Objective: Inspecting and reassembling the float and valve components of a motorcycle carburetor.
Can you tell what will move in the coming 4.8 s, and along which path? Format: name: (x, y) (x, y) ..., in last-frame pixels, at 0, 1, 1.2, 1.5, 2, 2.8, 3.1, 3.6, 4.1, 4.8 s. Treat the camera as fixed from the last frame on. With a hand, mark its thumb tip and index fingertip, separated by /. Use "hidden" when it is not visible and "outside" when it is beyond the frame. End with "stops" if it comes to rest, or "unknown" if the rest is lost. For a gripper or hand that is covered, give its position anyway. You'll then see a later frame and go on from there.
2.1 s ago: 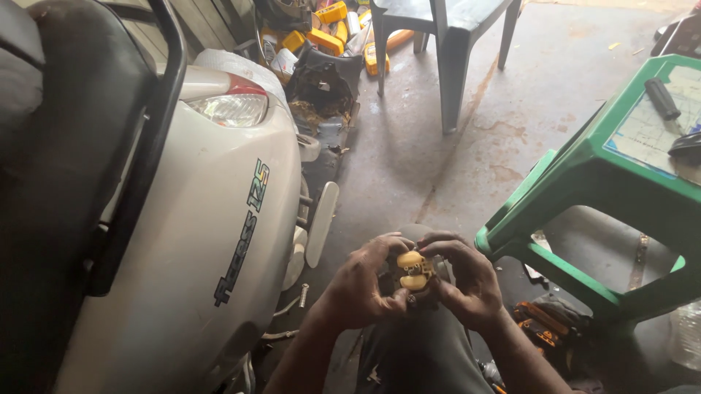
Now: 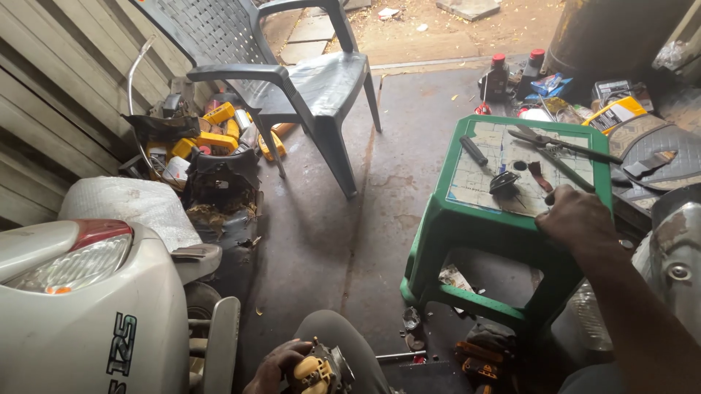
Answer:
carburetor body with yellow float: (318, 372) (355, 356) (359, 355) (361, 354) (361, 355) (353, 357) (350, 360) (349, 359) (343, 367) (328, 379)
left hand: (303, 372)/(299, 351) (351, 383)/(338, 332) (357, 381)/(346, 330) (360, 379)/(347, 331) (359, 378)/(348, 334) (351, 386)/(339, 334) (349, 389)/(336, 337) (347, 386)/(334, 336) (341, 359)/(326, 348) (325, 374)/(309, 356)
right hand: (536, 218)/(558, 201) (390, 327)/(385, 317) (383, 326)/(379, 318) (378, 324)/(374, 316) (376, 327)/(374, 320) (376, 364)/(356, 322) (374, 366)/(354, 324) (376, 367)/(362, 340) (363, 372)/(356, 351) (352, 388)/(344, 365)

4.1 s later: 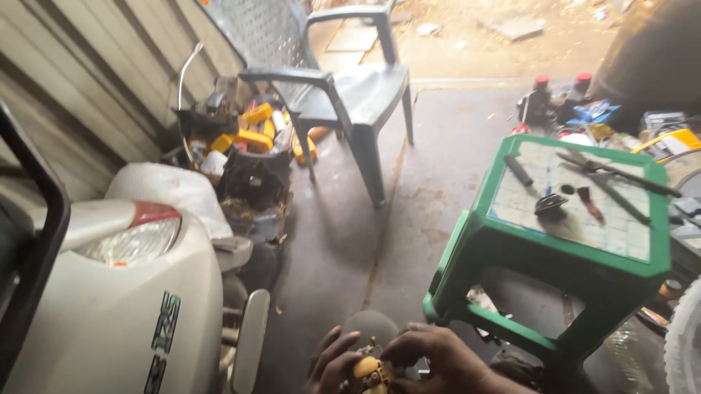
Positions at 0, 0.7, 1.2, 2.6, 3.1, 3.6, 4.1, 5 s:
carburetor body with yellow float: (370, 374) (356, 385) (353, 383) (360, 389) (362, 391) (363, 393) (363, 388) (362, 387)
left hand: (366, 366)/(353, 353) (352, 380)/(337, 360) (357, 392)/(337, 358) outside/(346, 362) outside/(349, 363) stops
right hand: (394, 383)/(386, 360) outside/(375, 373) (377, 393)/(374, 371) (388, 392)/(382, 370) outside/(387, 367) stops

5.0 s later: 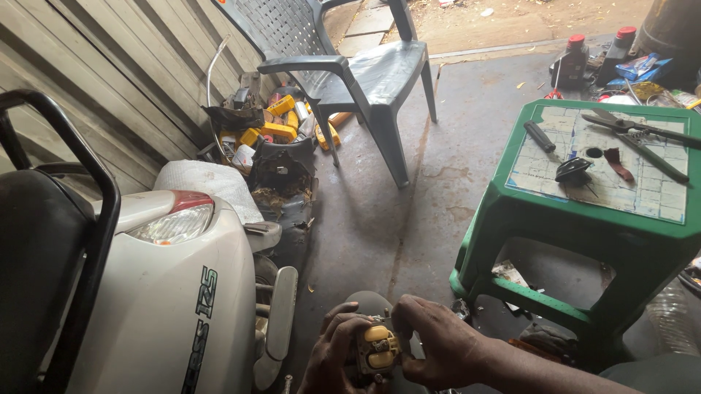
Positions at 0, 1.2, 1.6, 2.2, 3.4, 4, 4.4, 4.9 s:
carburetor body with yellow float: (379, 347) (380, 347) (379, 346) (379, 344) (386, 341) (370, 339) (421, 314) (406, 297)
left hand: (388, 369)/(368, 323) (390, 368)/(370, 323) (390, 367)/(368, 321) (389, 365)/(370, 320) (390, 371)/(374, 318) (385, 368)/(350, 310) (428, 338)/(400, 282) (415, 321)/(388, 269)
right hand: (406, 358)/(402, 328) (406, 358)/(404, 327) (407, 356)/(402, 325) (407, 353)/(403, 325) (412, 349)/(410, 325) (417, 350)/(414, 308) (506, 253)/(508, 246) (493, 331)/(501, 319)

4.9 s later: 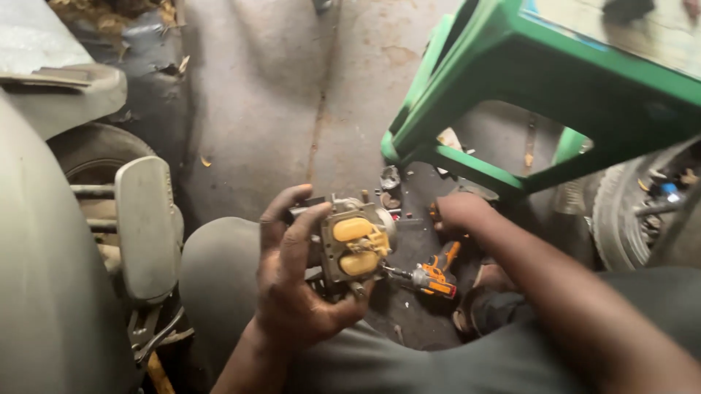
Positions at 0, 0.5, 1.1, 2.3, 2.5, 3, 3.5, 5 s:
carburetor body with yellow float: (355, 245) (356, 229) (366, 218) (448, 264) (458, 256) (457, 268) (472, 288) (471, 308)
metal float bowl cover: (390, 177) (390, 177) (397, 187) (577, 242) (582, 240) (577, 229) (566, 247) (521, 314)
left hand: (369, 278)/(324, 203) (362, 269)/(330, 195) (372, 262)/(340, 183) (455, 300)/(428, 222) (458, 294)/(436, 215) (455, 314)/(441, 214) (455, 333)/(464, 238) (455, 338)/(474, 264)
right hand: (434, 226)/(442, 211) (401, 187)/(421, 183) (395, 192)/(404, 192) (636, 221)/(533, 197) (643, 233)/(539, 188) (633, 240)/(540, 185) (619, 241)/(550, 191) (551, 328)/(517, 285)

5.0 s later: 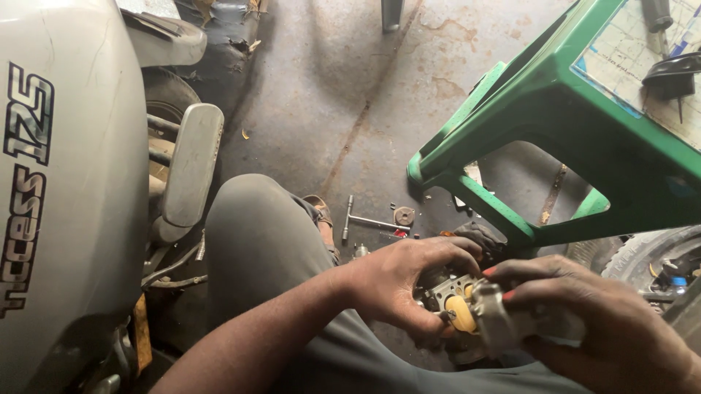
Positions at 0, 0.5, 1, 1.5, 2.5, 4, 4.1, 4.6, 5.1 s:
carburetor body with yellow float: (458, 309) (467, 299) (468, 287) (465, 273) (449, 289) (433, 283) (433, 283) (443, 268) (359, 150)
metal float bowl cover: (502, 317) (569, 280) (560, 262) (534, 281) (469, 282) (451, 282) (451, 282) (454, 254) (369, 141)
left hand: (438, 329)/(471, 274) (441, 329)/(469, 259) (439, 320)/(461, 243) (447, 310)/(455, 227) (447, 320)/(461, 238) (449, 300)/(446, 249) (448, 300)/(446, 249) (437, 276)/(440, 211) (364, 180)/(349, 104)
right hand: (522, 350)/(504, 299) (614, 292)/(570, 231) (625, 273)/(566, 217) (530, 321)/(537, 236) (476, 321)/(484, 246) (457, 299)/(453, 251) (456, 300)/(454, 251) (463, 300)/(462, 237) (442, 279)/(443, 258)

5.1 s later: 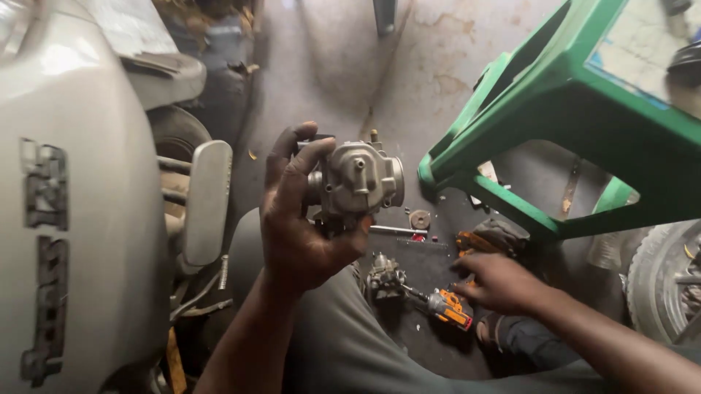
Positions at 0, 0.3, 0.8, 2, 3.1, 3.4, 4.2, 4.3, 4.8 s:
carburetor body with yellow float: (348, 188) (349, 174) (367, 171) (384, 178) (387, 175) (382, 171) (378, 183) (382, 184) (383, 186)
metal float bowl cover: (358, 177) (359, 166) (381, 169) (397, 173) (401, 169) (396, 162) (390, 172) (395, 173) (396, 177)
green plastic stool: (580, 104) (580, 104) (580, 104) (580, 104) (580, 104) (531, 116) (493, 126) stops
left hand: (359, 217)/(332, 143) (360, 207)/(333, 133) (385, 196)/(357, 136) (392, 215)/(376, 139) (390, 211)/(377, 140) (389, 205)/(369, 137) (385, 217)/(364, 150) (392, 218)/(369, 148) (387, 221)/(374, 147)
right hand: (457, 290)/(455, 266) (437, 267)/(437, 259) (411, 216)/(412, 207) (446, 221)/(446, 229) (425, 232)/(427, 228) (499, 195)/(480, 198) (462, 231)/(454, 222) (442, 244)/(444, 242) (410, 286)/(411, 274)

